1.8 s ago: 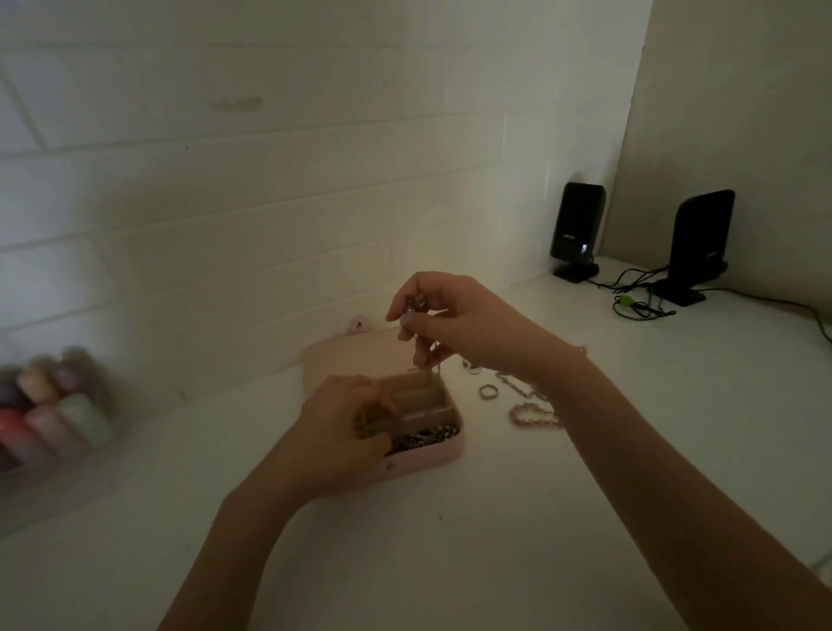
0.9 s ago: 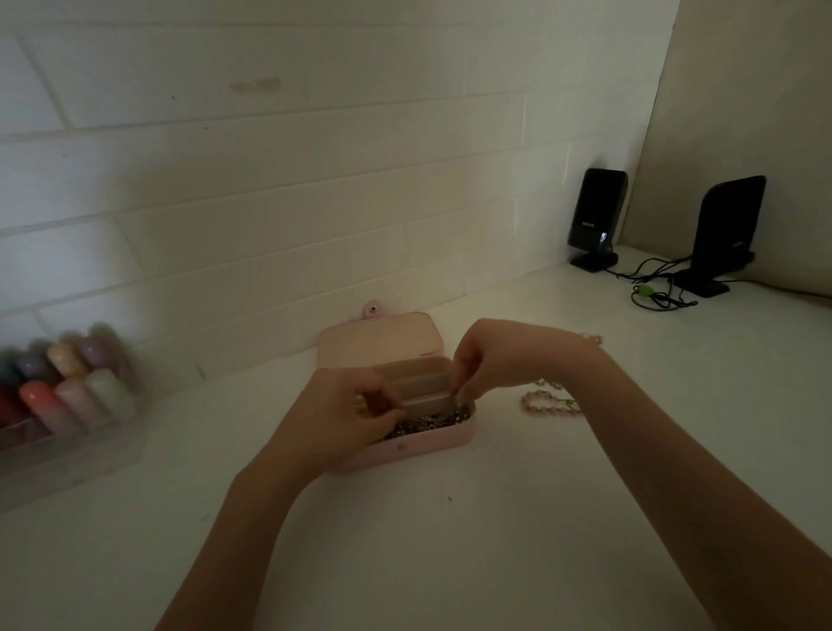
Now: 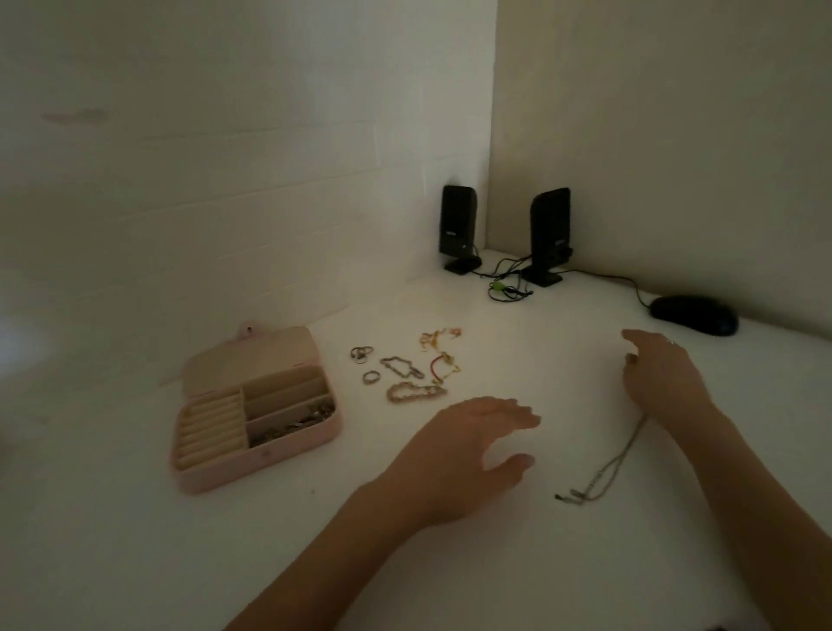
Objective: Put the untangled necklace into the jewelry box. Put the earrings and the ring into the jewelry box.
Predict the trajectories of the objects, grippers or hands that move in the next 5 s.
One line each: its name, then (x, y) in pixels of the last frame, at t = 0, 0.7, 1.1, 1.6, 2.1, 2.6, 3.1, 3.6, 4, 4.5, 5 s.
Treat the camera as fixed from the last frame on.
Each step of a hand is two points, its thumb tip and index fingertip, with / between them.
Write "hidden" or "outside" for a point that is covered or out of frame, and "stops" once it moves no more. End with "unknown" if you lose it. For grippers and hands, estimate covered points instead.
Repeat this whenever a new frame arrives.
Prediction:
pink jewelry box: (255, 406) (255, 406) (255, 406) (255, 406) (255, 406) (255, 406) (255, 406) (255, 406) (269, 403) (296, 437) (301, 446)
thin silver chain necklace: (606, 471) (648, 429) (648, 432) (622, 480) (390, 336) (296, 334) (257, 355) (293, 406) (306, 471) stops
silver band ring: (372, 377) (372, 377) (372, 377) (372, 377) (372, 377) (372, 377) (372, 377) (371, 377) (370, 377) (310, 356) (281, 453)
left hand: (532, 450)/(542, 404) (617, 475)/(600, 476) (624, 472)/(601, 476) (604, 402)/(589, 377) (314, 396)/(334, 391) (260, 383)/(268, 380) (296, 395)/(282, 343) (278, 420)/(287, 421) (212, 390)/(210, 364) (216, 440)/(205, 395) (229, 372)/(200, 363)
right hand: (631, 357)/(627, 331) (666, 365)/(661, 370) (665, 371)/(661, 373) (578, 342)/(567, 331) (410, 274)/(403, 259) (304, 280)/(293, 269) (257, 320)/(247, 309) (326, 394)/(312, 389) (366, 390)/(367, 368) (312, 363)/(315, 361) (348, 353)/(339, 345)

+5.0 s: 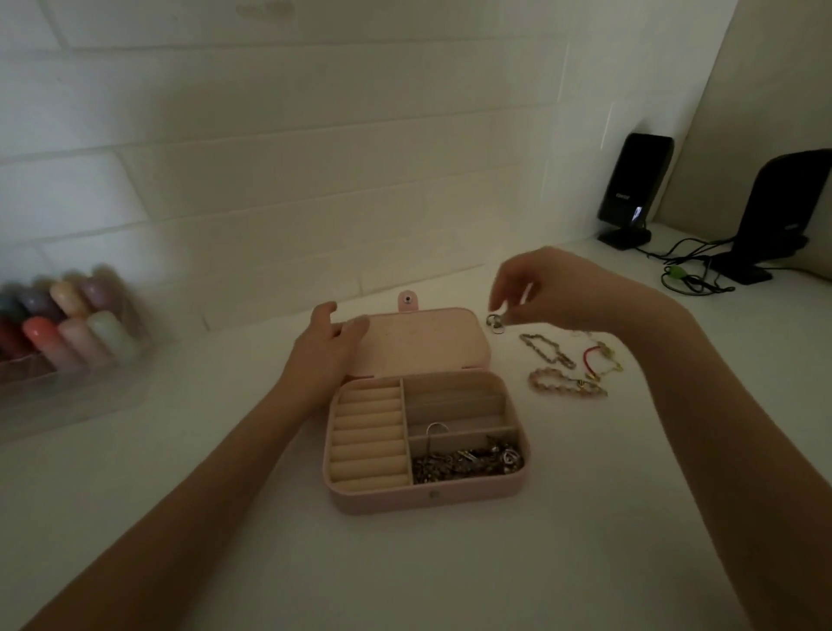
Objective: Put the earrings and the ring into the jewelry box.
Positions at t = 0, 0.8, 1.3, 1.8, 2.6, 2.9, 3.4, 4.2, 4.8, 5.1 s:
dark ornate ring: (495, 321) (515, 320) (444, 337) (442, 364) (521, 345) (519, 337) (507, 345) (436, 303) (445, 299) (439, 363)
large thin silver ring: (499, 320) (523, 320) (451, 346) (443, 373) (524, 348) (513, 344) (506, 358) (421, 308) (428, 317) (395, 305)
left hand: (367, 316)/(338, 299) (387, 331)/(366, 292) (375, 326)/(347, 292) (369, 325)/(344, 294) (368, 323)/(343, 296) (366, 322)/(342, 297) (367, 322)/(342, 296) (419, 316)/(423, 314) (424, 322)/(428, 307) (401, 303)/(396, 298)
right hand: (499, 323)/(491, 312) (504, 326)/(496, 314) (452, 358)/(431, 332) (442, 376)/(441, 357) (509, 336)/(516, 335) (503, 325)/(513, 329) (492, 334)/(501, 337) (447, 305)/(441, 300) (439, 319)/(429, 282) (439, 376)/(425, 361)

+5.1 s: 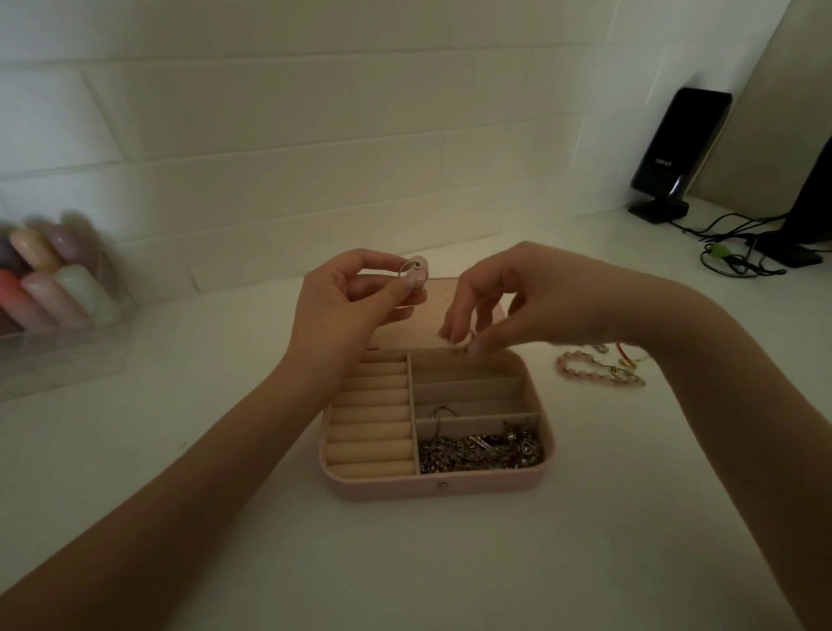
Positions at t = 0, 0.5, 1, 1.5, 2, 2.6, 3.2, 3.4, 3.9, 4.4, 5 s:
dark ornate ring: (465, 343) (485, 410) stops
large thin silver ring: (413, 273) (443, 292) (477, 399) (479, 407) stops
small thin silver ring: (558, 339) (558, 339) (559, 339) (560, 339) (537, 303) (469, 412) stops
silver link bracelet: (594, 347) (594, 347) (594, 347) (594, 347) (594, 347) (594, 347) (528, 288) (471, 324) (475, 369) (477, 376) (477, 376)
pink beaded bracelet: (598, 370) (598, 370) (598, 370) (598, 370) (598, 370) (598, 370) (598, 370) (598, 370) (598, 370) (597, 377) (476, 334)
left hand: (422, 271)/(415, 265) (442, 300)/(433, 292) (447, 305)/(440, 307) (449, 309)/(441, 312) (435, 293)/(428, 298) (390, 297)/(359, 265) (426, 284)/(396, 233) (475, 339)/(477, 305) (441, 372)/(449, 366) (467, 365)/(442, 374) (471, 343)/(455, 331)
right hand: (463, 359)/(449, 341) (450, 311)/(449, 289) (464, 402)/(471, 381) (550, 339)/(558, 320) (524, 303)/(522, 295) (570, 315)/(569, 298) (520, 268)/(530, 270) (470, 273)/(470, 258) (498, 360)/(500, 356) (560, 369)/(565, 360) (474, 301)/(487, 298)

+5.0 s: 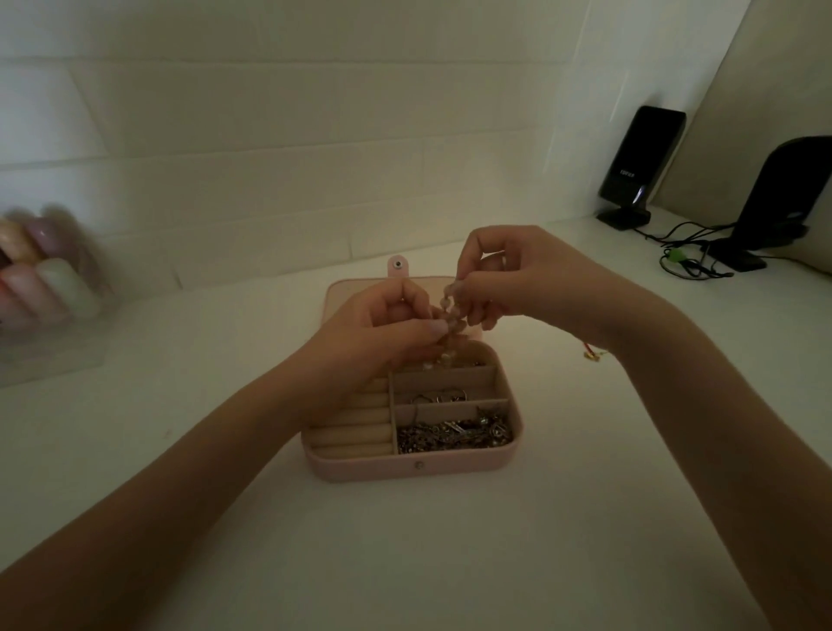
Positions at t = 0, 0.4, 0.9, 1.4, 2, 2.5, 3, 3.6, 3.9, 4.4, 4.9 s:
pink jewelry box: (408, 375) (408, 375) (408, 375) (408, 375) (408, 375) (408, 375) (408, 375) (452, 373) (448, 379) stops
pink beaded bracelet: (450, 323) (442, 343) (453, 361) (453, 361) (453, 361) (453, 361) (453, 361) (453, 361) (453, 361) hidden hidden
red cord and gold bracelet: (591, 351) (591, 351) (591, 351) (568, 322) (468, 313) (450, 333) (471, 356) stops
gold leaf dangle earring: (584, 306) (584, 306) (584, 306) (584, 306) (584, 306) (584, 306) (584, 306) (597, 294) (559, 260) (456, 362) (466, 391)
left hand: (446, 333)/(432, 321) (416, 347)/(425, 329) (423, 343)/(435, 339) (422, 329)/(432, 315) (436, 319)/(435, 293) (427, 334)/(427, 324) (435, 336)/(433, 330) (453, 342)/(451, 336) (442, 338)/(443, 324) (449, 327)/(468, 312) (451, 351)/(450, 322)
right hand: (450, 294)/(461, 291) (469, 329)/(480, 352) (585, 281)/(605, 289) (552, 301)/(567, 308) (469, 292)/(458, 284) (469, 328)/(477, 323) (611, 281)/(601, 269) (591, 287)/(603, 285) (544, 254)/(568, 257) (453, 344)/(466, 341) (454, 331)/(459, 322)

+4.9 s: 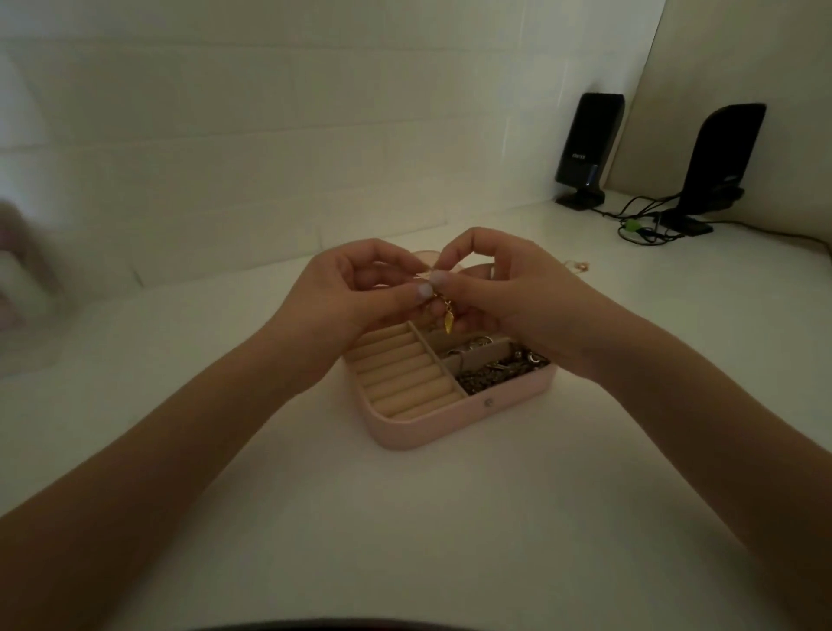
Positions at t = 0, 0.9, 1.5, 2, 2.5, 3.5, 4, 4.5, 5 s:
gold leaf dangle earring: (446, 312) (418, 281) (387, 317) (381, 328) (378, 331) (381, 331) (382, 335) (401, 326) (404, 328)
left hand: (428, 296)/(425, 271) (395, 276)/(410, 258) (376, 314)/(378, 303) (366, 322)/(372, 308) (363, 323)/(369, 312) (370, 327)/(378, 315) (367, 327)/(376, 312) (382, 311)/(389, 315) (395, 316)/(408, 308)
right hand: (430, 278)/(434, 274) (430, 286)/(432, 279) (410, 320)/(392, 316) (400, 326)/(380, 326) (395, 327)/(375, 326) (398, 331)/(376, 328) (402, 329)/(378, 329) (419, 323)/(399, 324) (404, 327)/(395, 321)

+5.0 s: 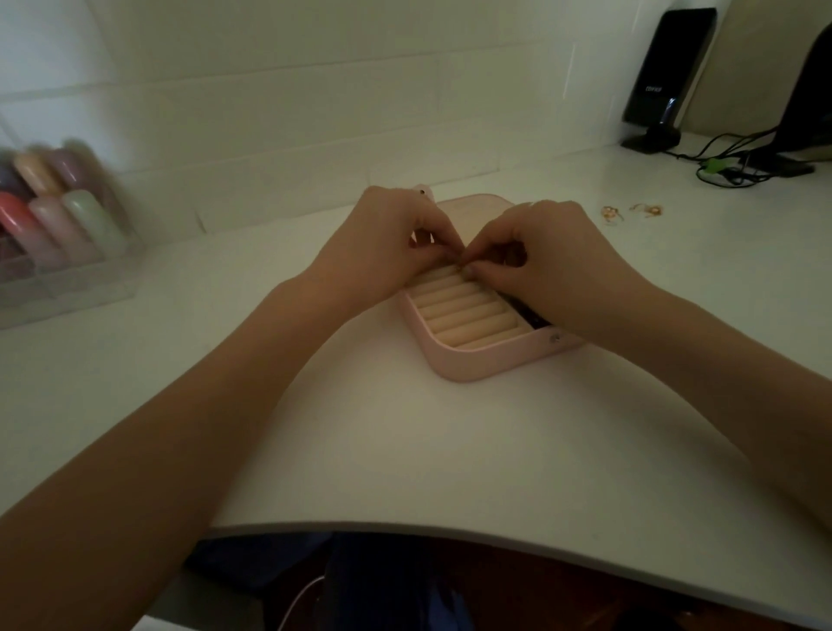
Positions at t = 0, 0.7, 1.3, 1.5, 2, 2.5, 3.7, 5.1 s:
gold and pink earring: (611, 213) (611, 213) hidden hidden hidden (593, 197) (480, 254) (452, 296)
left hand: (451, 254)/(465, 245) (427, 258)/(463, 228) (425, 258)/(467, 237) (432, 248)/(464, 227) (427, 251)/(467, 240) (432, 208)/(460, 180) (468, 279)/(468, 243) (428, 294)/(441, 269)
right hand: (462, 264)/(452, 257) (470, 248)/(458, 250) (481, 215)/(477, 236) (573, 137)/(552, 157) (607, 216)/(601, 206) (589, 168)/(598, 171) (496, 261)/(491, 248) (469, 297)/(452, 286)

